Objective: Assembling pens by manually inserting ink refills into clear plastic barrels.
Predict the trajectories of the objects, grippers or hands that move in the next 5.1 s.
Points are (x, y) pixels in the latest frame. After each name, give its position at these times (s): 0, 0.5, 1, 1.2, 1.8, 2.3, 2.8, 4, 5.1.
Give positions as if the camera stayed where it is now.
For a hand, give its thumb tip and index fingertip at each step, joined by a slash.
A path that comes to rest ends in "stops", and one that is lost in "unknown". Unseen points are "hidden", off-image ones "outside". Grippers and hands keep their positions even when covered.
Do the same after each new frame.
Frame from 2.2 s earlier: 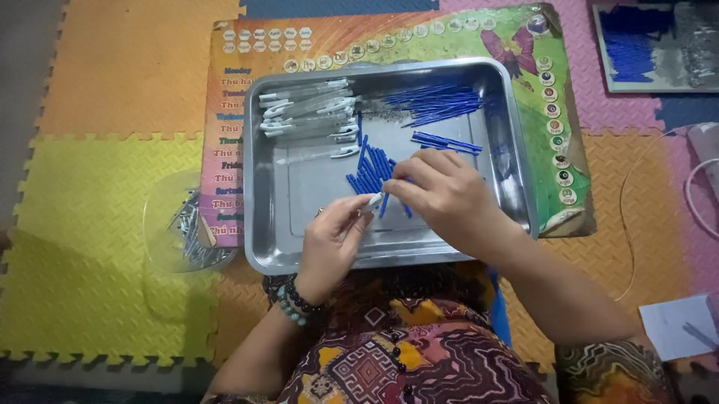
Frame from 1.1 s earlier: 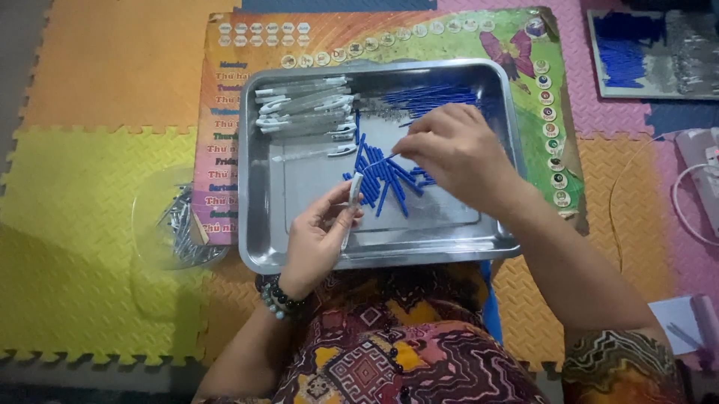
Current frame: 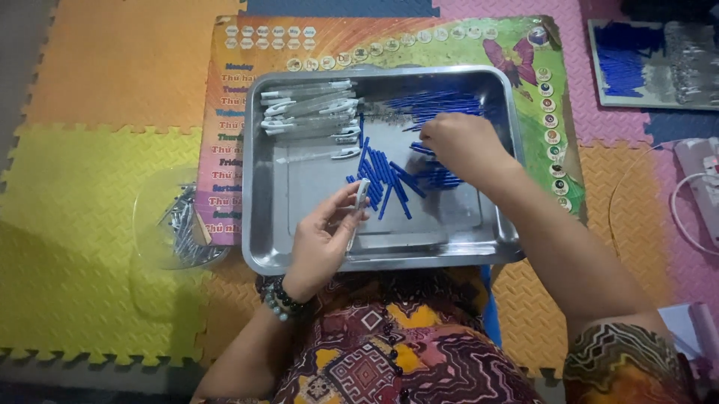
short blue plastic pen tube: hidden (397, 155) (383, 176) (386, 162) (377, 172) (373, 176) (374, 180) hidden hidden
left hand: (359, 212)/(359, 181) (361, 212)/(363, 183) (361, 213)/(367, 186) (363, 213)/(369, 187) (360, 210)/(366, 190) (358, 210)/(365, 189) (359, 212)/(366, 192) (359, 213)/(365, 192) (208, 148)/(202, 145)
right hand: (428, 139)/(424, 136) (401, 157)/(395, 151) (392, 173)/(386, 168) (385, 171)/(380, 147) (383, 168)/(385, 160) (378, 177)/(380, 175) (381, 179)/(375, 177) (372, 166)/(386, 185) (401, 128)/(405, 121)

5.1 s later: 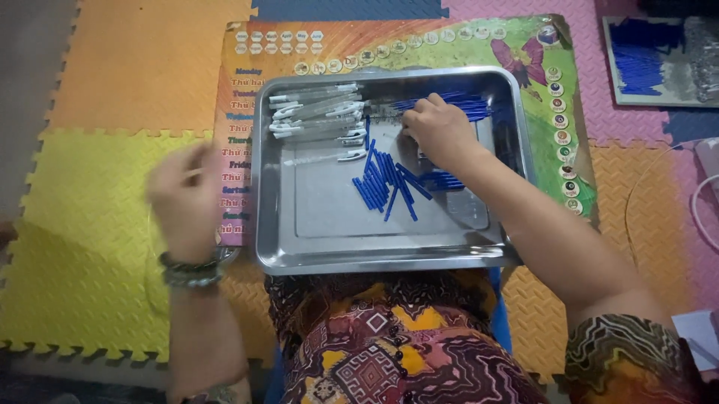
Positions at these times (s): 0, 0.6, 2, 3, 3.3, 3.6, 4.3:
clear pen barrel with white clip: (333, 158) (326, 172) (359, 198) (373, 209) stops
thin blue ink refill: hidden hidden hidden (411, 162) (391, 179) hidden hidden
short blue plastic pen tube: hidden hidden hidden hidden hidden (462, 167) (405, 151)
left hand: (217, 150)/(212, 147) (312, 175)/(319, 170) (360, 210)/(364, 185) (364, 219)/(373, 197) stops
right hand: (407, 129)/(410, 122) (412, 125)/(410, 119) (458, 148)/(455, 144) (444, 126)/(429, 130) (404, 172)/(388, 170) (478, 171)/(473, 169) (404, 169)/(408, 132)

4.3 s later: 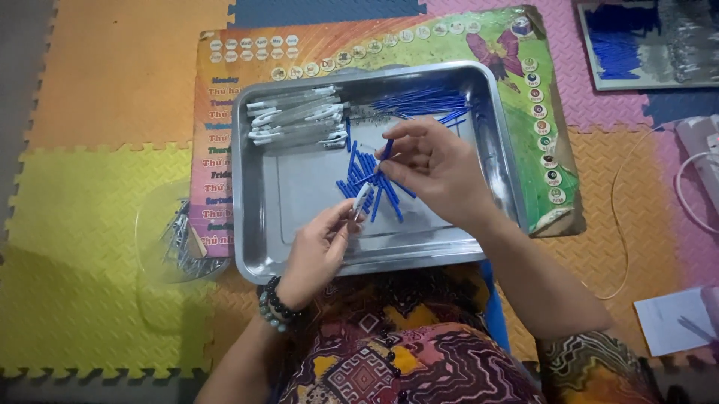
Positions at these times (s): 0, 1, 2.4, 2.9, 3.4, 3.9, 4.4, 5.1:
clear pen barrel with white clip: (355, 210) (357, 205) (282, 184) (135, 224) hidden hidden hidden hidden
clear pen barrel with white clip: hidden hidden hidden hidden hidden (306, 148) (319, 159) (335, 177)
short blue plastic pen tube: (386, 151) (375, 173) hidden hidden hidden hidden hidden hidden
left hand: (349, 221)/(357, 199) (349, 220)/(357, 193) (282, 209)/(284, 182) (140, 240)/(132, 231) (242, 132)/(246, 123) (300, 155)/(297, 143) (316, 172)/(319, 162) (329, 188)/(335, 176)
right hand: (387, 169)/(389, 132) (381, 172)/(379, 164) (412, 140)/(409, 131) (377, 142)/(376, 138) (385, 139)/(389, 135) (384, 131)/(382, 128) (378, 130)/(375, 125) (386, 152)/(381, 147)

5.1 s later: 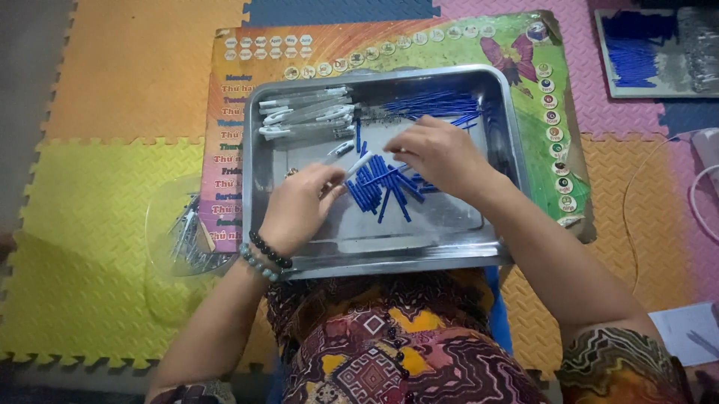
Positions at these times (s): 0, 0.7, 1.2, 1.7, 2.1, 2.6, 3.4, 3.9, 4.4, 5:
clear pen barrel with white clip: (344, 177) (343, 187) (346, 187) (350, 188) (353, 183) (356, 188) stops
thin blue ink refill: (386, 174) (394, 145) (394, 149) hidden hidden hidden hidden hidden hidden hidden
short blue plastic pen tube: hidden hidden hidden hidden hidden (392, 143) (385, 149) (385, 152) (386, 158) (383, 164)
left hand: (337, 188)/(344, 177) (338, 202)/(344, 186) (338, 200)/(343, 185) (344, 204)/(352, 190) (350, 201)/(355, 188) stops
right hand: (396, 154)/(390, 149) (419, 129)/(415, 127) (419, 125)/(412, 127) (400, 133)/(397, 115) (402, 174)/(403, 169) (395, 140)/(395, 123) (391, 149)/(389, 135) (393, 148)/(390, 139) (393, 156)/(392, 147) (387, 165)/(384, 162)

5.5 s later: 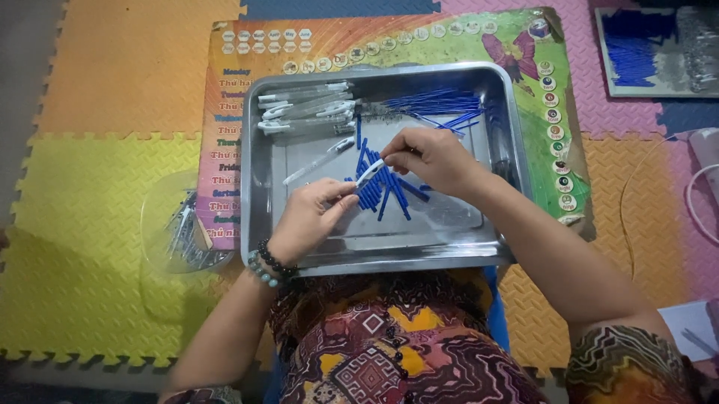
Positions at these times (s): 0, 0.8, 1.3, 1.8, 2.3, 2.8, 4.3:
clear pen barrel with white clip: (359, 183) (361, 185) (364, 185) (208, 153) hidden hidden hidden
clear pen barrel with white clip: (318, 160) (318, 160) (318, 160) (318, 160) (318, 160) (321, 163) (352, 170)
left hand: (353, 197)/(358, 182) (354, 199)/(358, 184) (355, 199)/(359, 186) (220, 172)/(211, 150) (164, 228)/(144, 217) (316, 172)/(321, 156) (344, 189)/(349, 168)
right hand: (390, 157)/(386, 158) (386, 152)/(393, 162) (386, 147)/(400, 171) (400, 127)/(403, 129) (404, 126)/(400, 124) (389, 124)/(395, 120) (450, 114)/(453, 111)

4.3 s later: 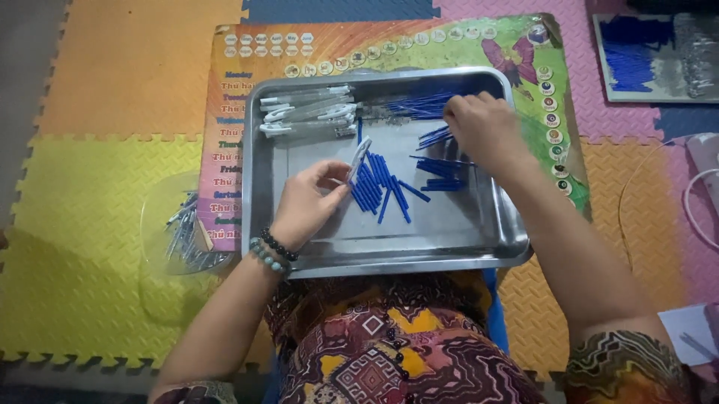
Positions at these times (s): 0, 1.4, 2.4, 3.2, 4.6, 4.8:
clear pen barrel with white clip: (353, 171) (360, 174) (367, 172) stops
short blue plastic pen tube: hidden (429, 164) (396, 128) (398, 135) hidden hidden
left hand: (344, 189)/(349, 169) (353, 192)/(358, 172) (356, 195)/(363, 174) (361, 188)/(361, 174) stops
right hand: (450, 115)/(454, 112) (435, 169)/(436, 164) (400, 129)/(399, 107) (408, 130)/(401, 121) (398, 142)/(396, 148) (400, 141)/(400, 150)

